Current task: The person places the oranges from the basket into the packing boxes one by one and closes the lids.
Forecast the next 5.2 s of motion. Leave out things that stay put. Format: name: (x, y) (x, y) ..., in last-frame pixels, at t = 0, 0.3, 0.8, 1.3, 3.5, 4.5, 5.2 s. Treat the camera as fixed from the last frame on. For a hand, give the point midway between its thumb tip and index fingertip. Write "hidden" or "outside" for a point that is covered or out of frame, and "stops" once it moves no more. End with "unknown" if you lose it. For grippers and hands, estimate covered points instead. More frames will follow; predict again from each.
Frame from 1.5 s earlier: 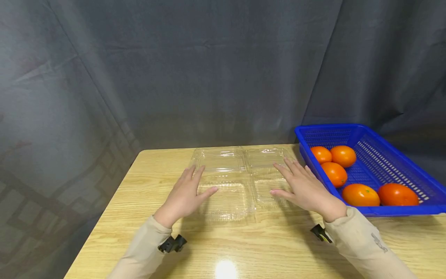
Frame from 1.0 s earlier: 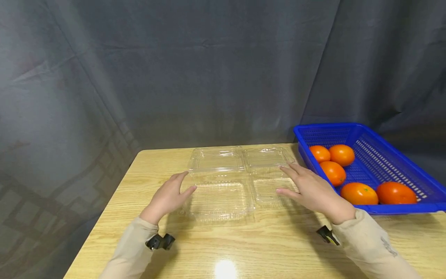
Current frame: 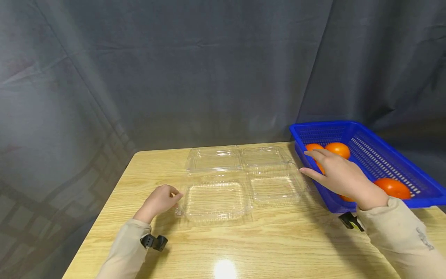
right hand: (308, 162) (317, 157) (327, 151) (331, 152) unknown

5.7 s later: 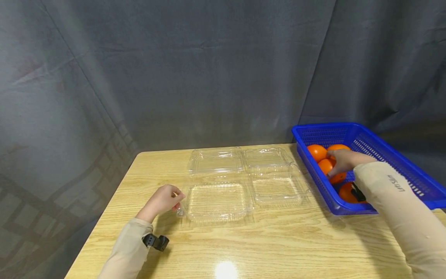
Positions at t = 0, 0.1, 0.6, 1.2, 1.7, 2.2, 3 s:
orange: (331, 170) (331, 170) (334, 168) (337, 163) (336, 160) (336, 157) (335, 152)
right hand: (334, 168) (334, 168) (336, 165) (340, 160) (338, 159) (339, 155) (339, 150)

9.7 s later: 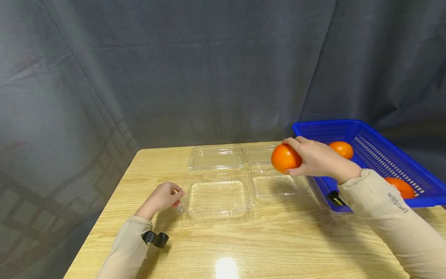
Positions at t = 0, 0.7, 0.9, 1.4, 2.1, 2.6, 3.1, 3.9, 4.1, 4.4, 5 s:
orange: (286, 158) (280, 162) (278, 163) (272, 166) (265, 170) (259, 173) (253, 177) (247, 183) (243, 184) (240, 187) (236, 192)
right hand: (289, 159) (283, 162) (282, 163) (275, 165) (267, 171) (261, 175) (255, 179) (248, 184) (246, 186) (243, 189) (238, 194)

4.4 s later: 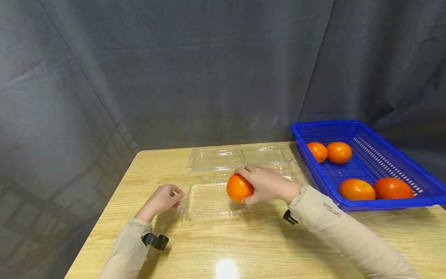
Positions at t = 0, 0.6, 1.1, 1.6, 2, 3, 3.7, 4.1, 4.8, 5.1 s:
orange: (240, 188) (236, 192) (234, 196) (233, 197) (231, 197) (226, 197) (199, 200) stops
right hand: (242, 189) (238, 194) (235, 198) (233, 200) (233, 199) (227, 195) (222, 198) (228, 197) (265, 167) unknown

